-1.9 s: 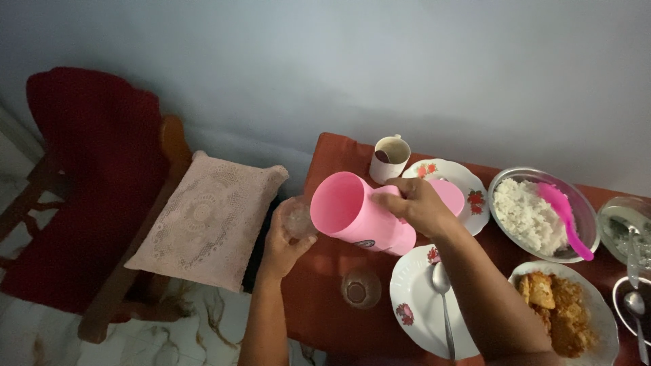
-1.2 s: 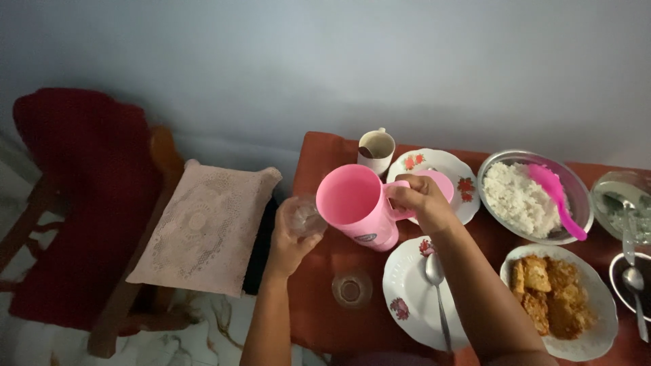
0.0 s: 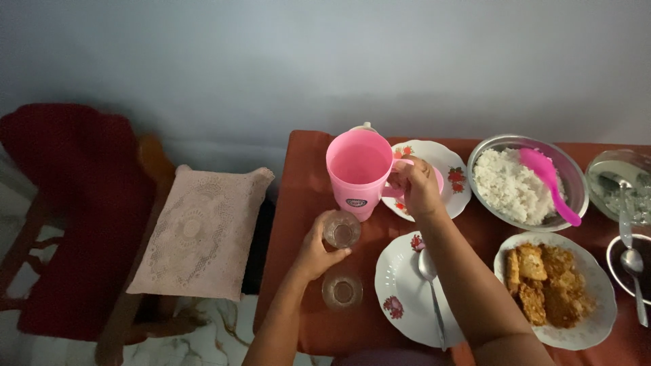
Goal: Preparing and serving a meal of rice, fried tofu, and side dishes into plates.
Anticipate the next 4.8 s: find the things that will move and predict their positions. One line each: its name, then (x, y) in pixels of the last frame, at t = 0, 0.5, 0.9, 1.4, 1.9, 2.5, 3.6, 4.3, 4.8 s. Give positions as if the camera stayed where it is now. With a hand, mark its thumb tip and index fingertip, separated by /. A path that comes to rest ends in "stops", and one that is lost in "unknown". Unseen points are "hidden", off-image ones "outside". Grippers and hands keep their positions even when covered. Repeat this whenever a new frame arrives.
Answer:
large pink handled tumbler: (359, 177) (358, 175) (358, 172) (359, 171) (359, 169) (361, 172) (336, 181) stops
clear drinking glass: (342, 291) (342, 291) (342, 291) (342, 291) (342, 291) (291, 236) (274, 183) stops
left hand: (348, 251)/(331, 209) (345, 252)/(322, 204) (333, 253)/(314, 217) (350, 251)/(333, 208) (348, 317)/(327, 257) (311, 248)/(277, 216) (298, 192)/(259, 169) (295, 194)/(262, 172) (298, 195)/(263, 173)
right hand: (399, 164)/(411, 181) (397, 163)/(409, 179) (397, 161)/(404, 175) (398, 158)/(406, 171) (398, 157)/(406, 171) (402, 160)/(408, 174) (343, 157)/(352, 161) (322, 159)/(335, 162) (319, 162)/(336, 168)

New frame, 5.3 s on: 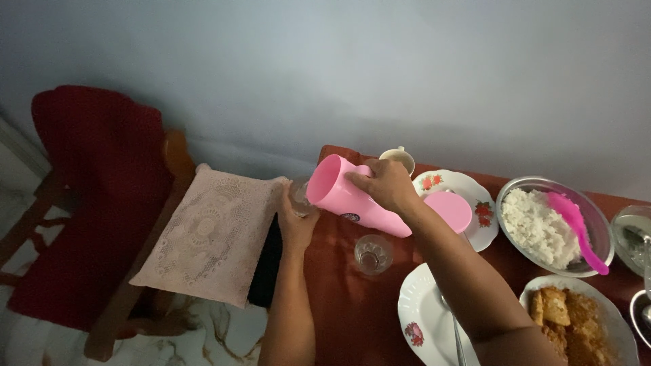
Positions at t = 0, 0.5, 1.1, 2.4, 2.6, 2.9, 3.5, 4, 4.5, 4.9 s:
large pink handled tumbler: (356, 198) (357, 198) (364, 190) (376, 181) (373, 177) (373, 177) (379, 182) (380, 191) stops
round pink lid: (450, 210) (450, 210) (450, 210) (450, 210) (450, 210) (440, 193) (458, 179) (399, 155) (397, 158) (392, 159)
clear drinking glass: (301, 195) (302, 196) (314, 192) (366, 305) (377, 304) stops
left hand: (322, 207)/(291, 182) (321, 208)/(293, 183) (331, 204)/(300, 180) (369, 327)/(348, 275) (364, 324)/(335, 267) (327, 238)/(306, 199) (392, 193)/(358, 143) (405, 187)/(375, 144) (397, 191)/(369, 142) (400, 190)/(368, 142)
right hand: (348, 176)/(362, 178) (349, 176)/(363, 180) (390, 172)/(387, 177) (426, 174)/(419, 179) (446, 165)/(439, 164) (417, 213)/(433, 184) (432, 194)/(454, 176) (390, 188)/(394, 150) (390, 196)/(396, 143) (390, 193)/(407, 144)

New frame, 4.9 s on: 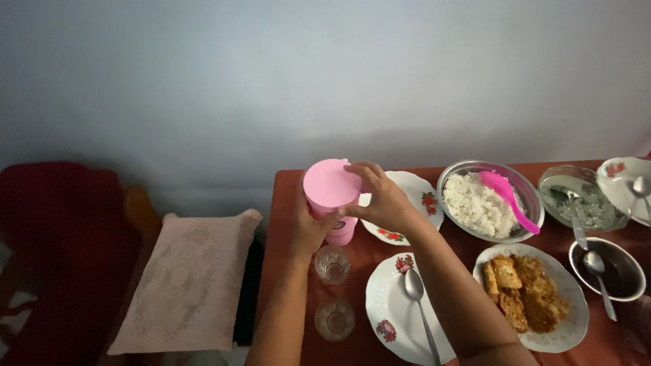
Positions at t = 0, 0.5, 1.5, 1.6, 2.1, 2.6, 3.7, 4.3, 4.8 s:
clear drinking glass: (335, 319) (335, 319) (335, 319) (335, 319) (335, 319) (335, 319) (335, 319) (327, 317) (303, 276)
left hand: (346, 209)/(313, 170) (340, 216)/(309, 171) (345, 215)/(308, 173) (344, 214)/(310, 170) (345, 213)/(315, 172) (348, 211)/(319, 171) (310, 268)/(319, 249) (342, 341)/(311, 285) (321, 289)/(281, 254)
right hand: (338, 213)/(348, 167) (345, 208)/(349, 166) (347, 208)/(350, 175) (346, 208)/(351, 176) (348, 207)/(350, 176) (337, 210)/(341, 177) (335, 291)/(332, 243) (337, 294)/(330, 250) (342, 290)/(339, 249)

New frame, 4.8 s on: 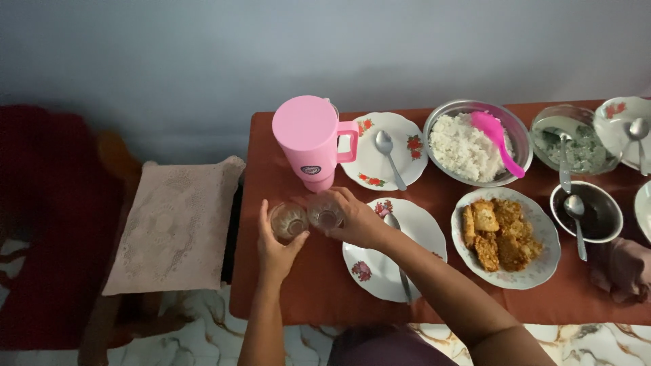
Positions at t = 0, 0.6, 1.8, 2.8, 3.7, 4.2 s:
left hand: (307, 234)/(265, 200) (298, 250)/(262, 218) (353, 251)/(344, 233) (393, 204)/(379, 187) (375, 235)/(366, 212) (381, 237)/(373, 217)
right hand: (327, 235)/(324, 194) (343, 230)/(332, 183) (405, 191)/(403, 185) (406, 191)/(402, 183) (387, 253)/(390, 222) (396, 220)/(387, 214)

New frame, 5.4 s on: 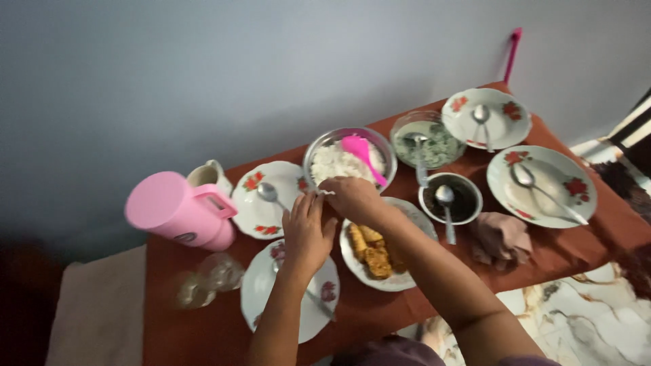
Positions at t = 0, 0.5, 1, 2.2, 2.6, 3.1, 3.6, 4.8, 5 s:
metal spoon: (541, 191) (541, 191) (541, 191) (552, 173) stops
metal serving spoon: (419, 153) (419, 153) (419, 153) (419, 153) (419, 153) (419, 153) (432, 145) (481, 108) (495, 101)
left hand: (333, 221)/(319, 196) (479, 198)/(473, 168) (506, 189)/(497, 163) (568, 243)/(538, 228) (564, 235)/(547, 205) (472, 179)/(447, 159) (412, 175)/(396, 164) (424, 174)/(409, 160) (423, 174)/(410, 161)
right hand: (327, 197)/(321, 188) (477, 139)/(471, 135) (485, 138)/(477, 137) (527, 172)/(532, 168) (521, 153)/(526, 154) (454, 166)/(450, 158) (428, 184)/(421, 175) (470, 136)/(458, 130) (486, 128)/(478, 124)

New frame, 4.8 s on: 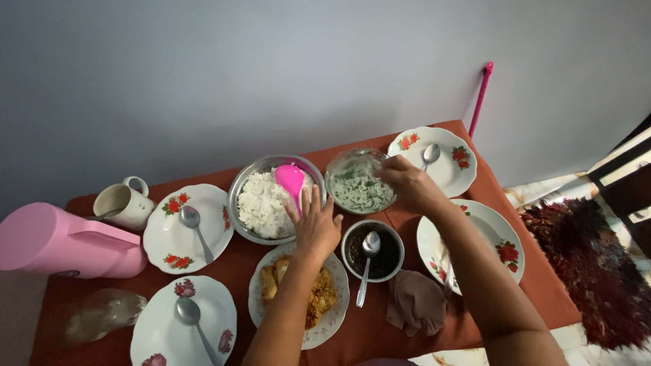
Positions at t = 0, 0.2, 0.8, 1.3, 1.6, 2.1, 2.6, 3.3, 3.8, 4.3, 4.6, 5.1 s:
pink rice paddle: (291, 183) (291, 183) (291, 183) (291, 183) (282, 180) (291, 163) (291, 170) (266, 170) (254, 192) (271, 206) (285, 208) (280, 198)
metal serving spoon: (376, 165) (387, 161) (372, 177) (337, 202) (306, 212) stops
left hand: (339, 216)/(329, 198) (338, 217)/(330, 199) (334, 217)/(326, 197) (274, 227)/(257, 208) (264, 232)/(242, 215) (270, 237)/(244, 218) (273, 236)/(240, 216) (273, 235)/(237, 213) stops
right hand: (385, 184)/(373, 176) (402, 178)/(394, 171) (385, 194)/(378, 185) (348, 234)/(335, 218) (285, 225)/(288, 204) (312, 172)/(304, 161) (303, 172)/(306, 172) (280, 167)/(282, 167) (266, 188)/(269, 189) (292, 192)/(288, 190) (305, 192)/(300, 189) (298, 183)/(297, 184)

